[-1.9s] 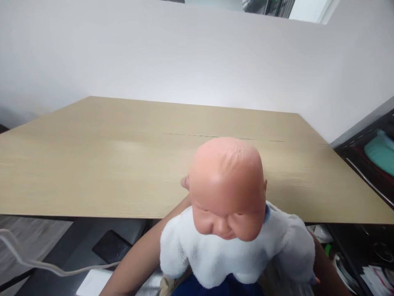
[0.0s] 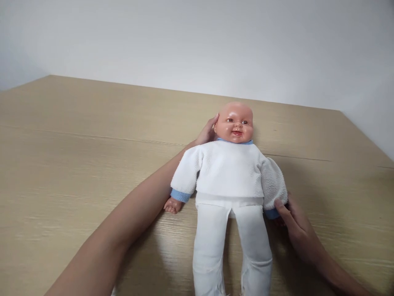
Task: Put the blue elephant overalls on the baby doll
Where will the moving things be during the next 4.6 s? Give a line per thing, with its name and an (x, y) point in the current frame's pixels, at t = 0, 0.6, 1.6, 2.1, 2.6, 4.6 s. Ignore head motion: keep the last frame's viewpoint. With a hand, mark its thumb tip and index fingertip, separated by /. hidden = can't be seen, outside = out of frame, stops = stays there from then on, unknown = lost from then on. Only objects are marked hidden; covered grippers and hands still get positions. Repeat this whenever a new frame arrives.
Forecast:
right hand: (274, 197)/(265, 191) (273, 198)/(266, 197) (273, 198)/(266, 195) (273, 198)/(268, 201) (272, 197)/(269, 202) (271, 194)/(268, 193)

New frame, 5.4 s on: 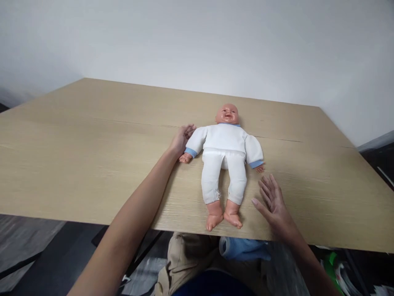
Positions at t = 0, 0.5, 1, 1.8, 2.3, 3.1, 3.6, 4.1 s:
blue elephant overalls: (244, 248) (244, 248) (247, 244) (245, 241) (228, 167) (232, 149) (240, 147) (240, 145)
left hand: (189, 124)/(193, 127) (236, 224)/(231, 214) (239, 251)/(240, 231) (243, 228)/(244, 196) (225, 160)/(235, 138) (235, 127)/(233, 115) (238, 145)/(235, 132) (237, 142)/(229, 134)
right hand: (252, 197)/(267, 174) (277, 244)/(281, 248) (261, 235)/(258, 235) (249, 226)/(242, 203) (240, 152)/(243, 140) (258, 135)/(265, 128) (253, 157)/(254, 133) unknown

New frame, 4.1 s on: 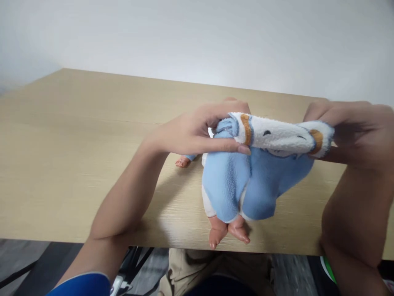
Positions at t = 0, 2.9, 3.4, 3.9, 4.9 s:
blue elephant overalls: (259, 163) (269, 158) (253, 151) (257, 146) (238, 235)
left hand: (250, 154)/(239, 143) (246, 134)/(231, 141) (233, 120)/(225, 127) (233, 163)/(222, 157) (234, 247)/(220, 236)

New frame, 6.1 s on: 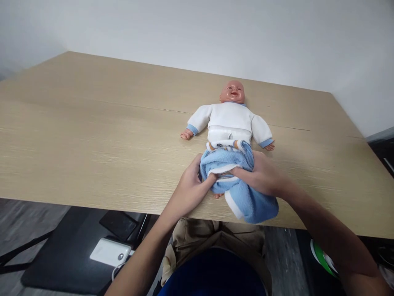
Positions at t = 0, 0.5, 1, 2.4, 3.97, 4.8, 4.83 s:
blue elephant overalls: (234, 175) (229, 194) (228, 192) (233, 171) (244, 172) (237, 165) (238, 164)
left hand: (219, 170)/(218, 160) (214, 197)/(212, 190) (215, 194)/(211, 190) (222, 160)/(223, 138) (232, 179)/(239, 171) (233, 174)/(241, 167) (233, 172)/(240, 167)
right hand: (231, 169)/(235, 170) (225, 188)/(225, 184) (225, 190)/(221, 169) (247, 159)/(238, 147) (257, 152)/(250, 157) (254, 161)/(247, 168) (257, 164)/(248, 171)

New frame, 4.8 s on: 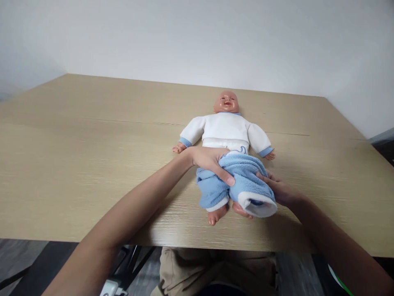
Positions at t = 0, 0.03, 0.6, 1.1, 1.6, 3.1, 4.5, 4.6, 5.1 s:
blue elephant overalls: (236, 179) (236, 178) (237, 174) (238, 178) (241, 190) (240, 200) (228, 173) (226, 175) (225, 161)
left hand: (230, 191)/(240, 182) (231, 189)/(239, 181) (249, 180)/(249, 181) (236, 194)/(256, 176) (243, 192)/(252, 185) (241, 205)/(244, 178) (209, 153)/(203, 158) (208, 152)/(203, 158) (215, 132)/(207, 138)
right hand: (254, 174)/(247, 182) (257, 179)/(248, 185) (260, 179)/(252, 169) (252, 215)/(238, 189) (244, 199)/(249, 183) (252, 210)/(253, 200) (250, 152)/(246, 158) (248, 154)/(244, 160) (243, 137)/(246, 139)

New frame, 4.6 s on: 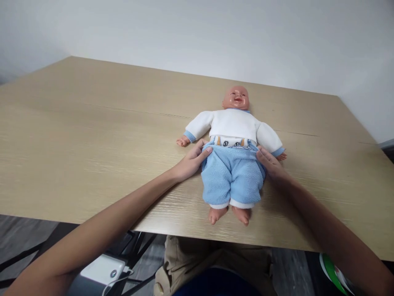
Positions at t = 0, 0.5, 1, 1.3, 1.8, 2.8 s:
blue elephant overalls: (232, 171) (232, 158) (233, 163) stops
left hand: (216, 148)/(210, 152) (225, 128)/(215, 133) (213, 131)/(208, 136) (216, 128)/(209, 138) (212, 142)/(207, 143) (211, 148)/(207, 144)
right hand: (255, 152)/(250, 158) (252, 135)/(255, 137) (254, 134)/(247, 139) (253, 135)/(249, 144) (259, 146)/(252, 149) (253, 162)/(250, 148)

